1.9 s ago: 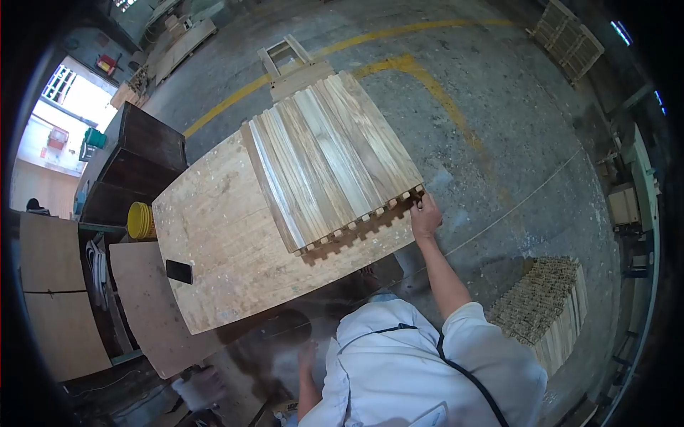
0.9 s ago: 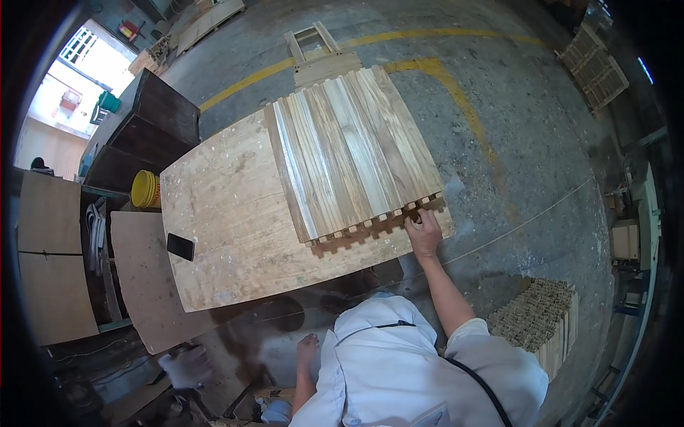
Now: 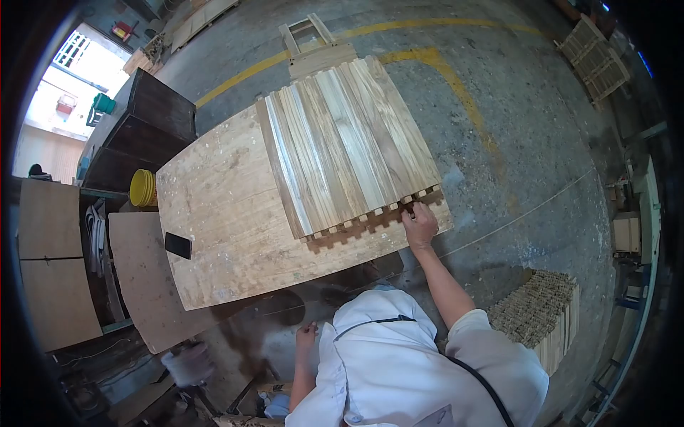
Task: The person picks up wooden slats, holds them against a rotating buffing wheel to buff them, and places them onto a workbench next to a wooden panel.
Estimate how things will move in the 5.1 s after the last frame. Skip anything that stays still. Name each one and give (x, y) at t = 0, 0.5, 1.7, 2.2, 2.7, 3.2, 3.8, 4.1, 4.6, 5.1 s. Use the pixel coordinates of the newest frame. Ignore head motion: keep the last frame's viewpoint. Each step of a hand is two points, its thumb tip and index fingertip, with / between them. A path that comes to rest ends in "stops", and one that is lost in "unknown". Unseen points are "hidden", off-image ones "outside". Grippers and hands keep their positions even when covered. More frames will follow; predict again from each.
left hand: (314, 322)/(312, 321) (312, 319)/(311, 318) (313, 317)/(312, 316) (306, 313)/(305, 311) (308, 317)/(309, 318) (316, 308)/(314, 307) (315, 305)/(316, 306) (316, 307)/(317, 311) (310, 305)/(310, 304) (323, 352)/(322, 351)
right hand: (406, 210)/(412, 208) (405, 211)/(411, 208) (417, 207)/(426, 202) (416, 207)/(423, 207) (416, 207)/(424, 207) (430, 207)/(441, 203) (427, 203)/(436, 198) stops

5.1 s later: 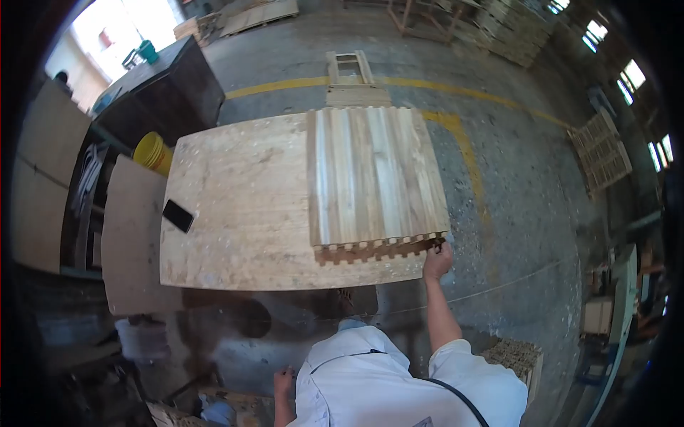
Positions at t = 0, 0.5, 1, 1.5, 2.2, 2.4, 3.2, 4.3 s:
left hand: (291, 366)/(289, 365) (265, 412)/(268, 407) outside outside outside outside outside outside
right hand: (435, 248)/(438, 244) (334, 307)/(332, 298) (212, 406)/(213, 402) outside outside outside outside outside

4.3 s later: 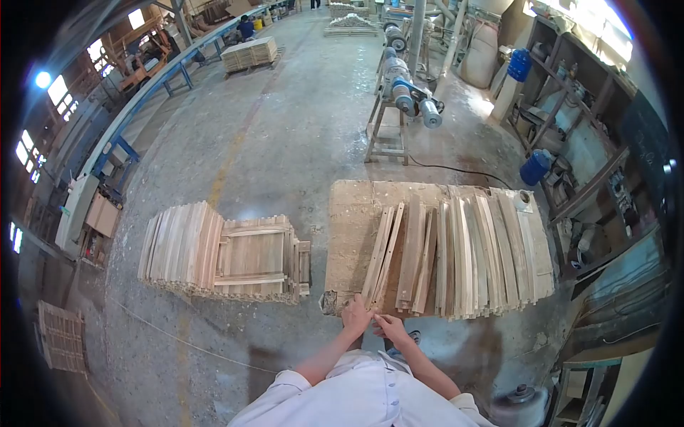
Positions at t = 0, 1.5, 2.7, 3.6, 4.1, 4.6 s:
bundle of wooden slats: (383, 256) (380, 256) (371, 262) (376, 261) (379, 255) (383, 205)
left hand: (375, 310)/(359, 299) (359, 310)/(353, 302) (354, 331)/(356, 299) (371, 287)/(356, 272) (388, 260)/(369, 233) (393, 235)/(362, 199)
right hand: (376, 315)/(372, 318) (361, 310)/(371, 299) (410, 305)/(427, 293) (371, 319)/(370, 309) (391, 351)/(394, 343) (411, 349)/(413, 346)

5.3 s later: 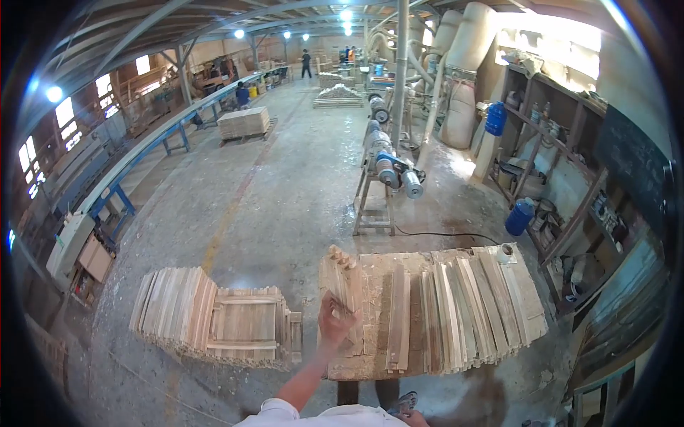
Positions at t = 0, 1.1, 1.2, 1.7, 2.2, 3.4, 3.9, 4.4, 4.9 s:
bundle of wooden slats: (342, 290) outside outside outside outside outside outside outside outside
left hand: (358, 313)/(332, 291) (519, 425)/outside outside outside outside outside outside outside outside
right hand: (397, 408)/(398, 408) outside outside outside outside outside outside outside outside

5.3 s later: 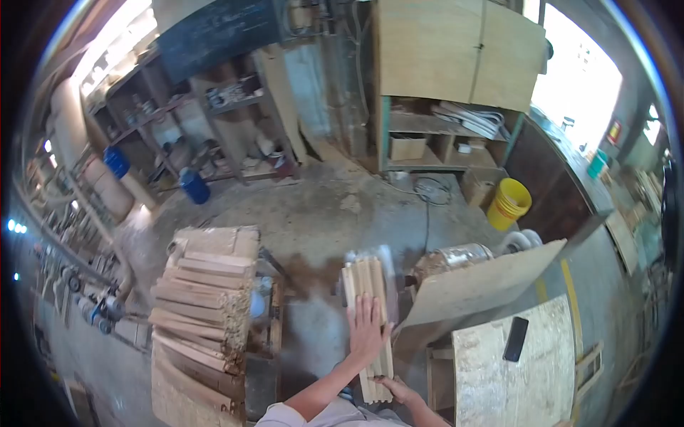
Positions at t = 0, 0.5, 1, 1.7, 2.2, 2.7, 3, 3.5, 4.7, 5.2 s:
bundle of wooden slats: (370, 328) (376, 314) (368, 297) (372, 334) (371, 307) (364, 317) (368, 316) (383, 347) (492, 370) (367, 335)
left hand: (393, 321)/(376, 296) (407, 301)/(392, 273) (394, 283)/(373, 256) (397, 336)/(375, 309) (404, 294)/(383, 268) (401, 304)/(381, 276) (400, 316)/(391, 286) (365, 373)/(405, 350) (488, 413)/(487, 381) (383, 352)/(354, 327)
right hand: (375, 380)/(372, 378) (390, 356)/(363, 358) (375, 336)/(366, 339) (382, 381)/(374, 382) (395, 340)/(370, 349) (376, 354)/(362, 357) (380, 356)/(363, 356) (398, 388)/(378, 393) (449, 412)/(468, 397) (377, 377)/(372, 370)

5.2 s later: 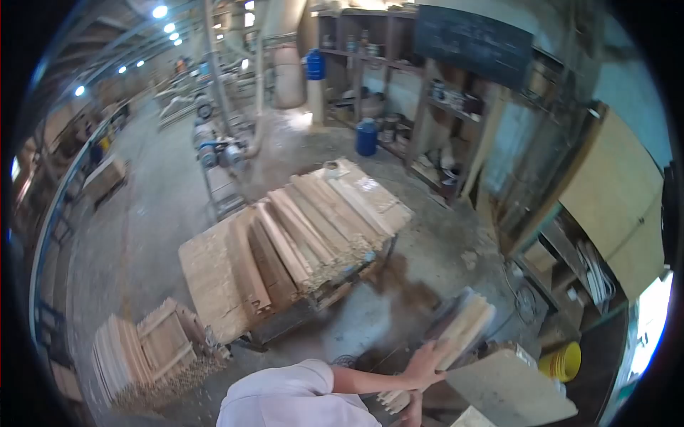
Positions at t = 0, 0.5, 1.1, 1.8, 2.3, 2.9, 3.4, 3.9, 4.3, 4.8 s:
bundle of wooden slats: (440, 352) (440, 355) (442, 345) (455, 343) (441, 359) (456, 339) (448, 353) (458, 341) stops
left hand: (443, 371)/(446, 338) (458, 362)/(472, 334) (459, 353)/(472, 327) (468, 350)/(480, 328) (448, 369)/(465, 346) (477, 344)/(487, 319) (474, 364)/(486, 340) (479, 348)/(486, 322) (473, 352)/(479, 328) (475, 360)/(484, 334)
right hand: (409, 387)/(406, 380) (423, 383)/(410, 375) (419, 379)/(412, 373) (427, 376)/(420, 374) (406, 391)/(402, 388) (436, 371)/(418, 366) (435, 387)/(411, 375) (441, 373)/(420, 366) (425, 376)/(419, 373) (428, 377)/(409, 371)

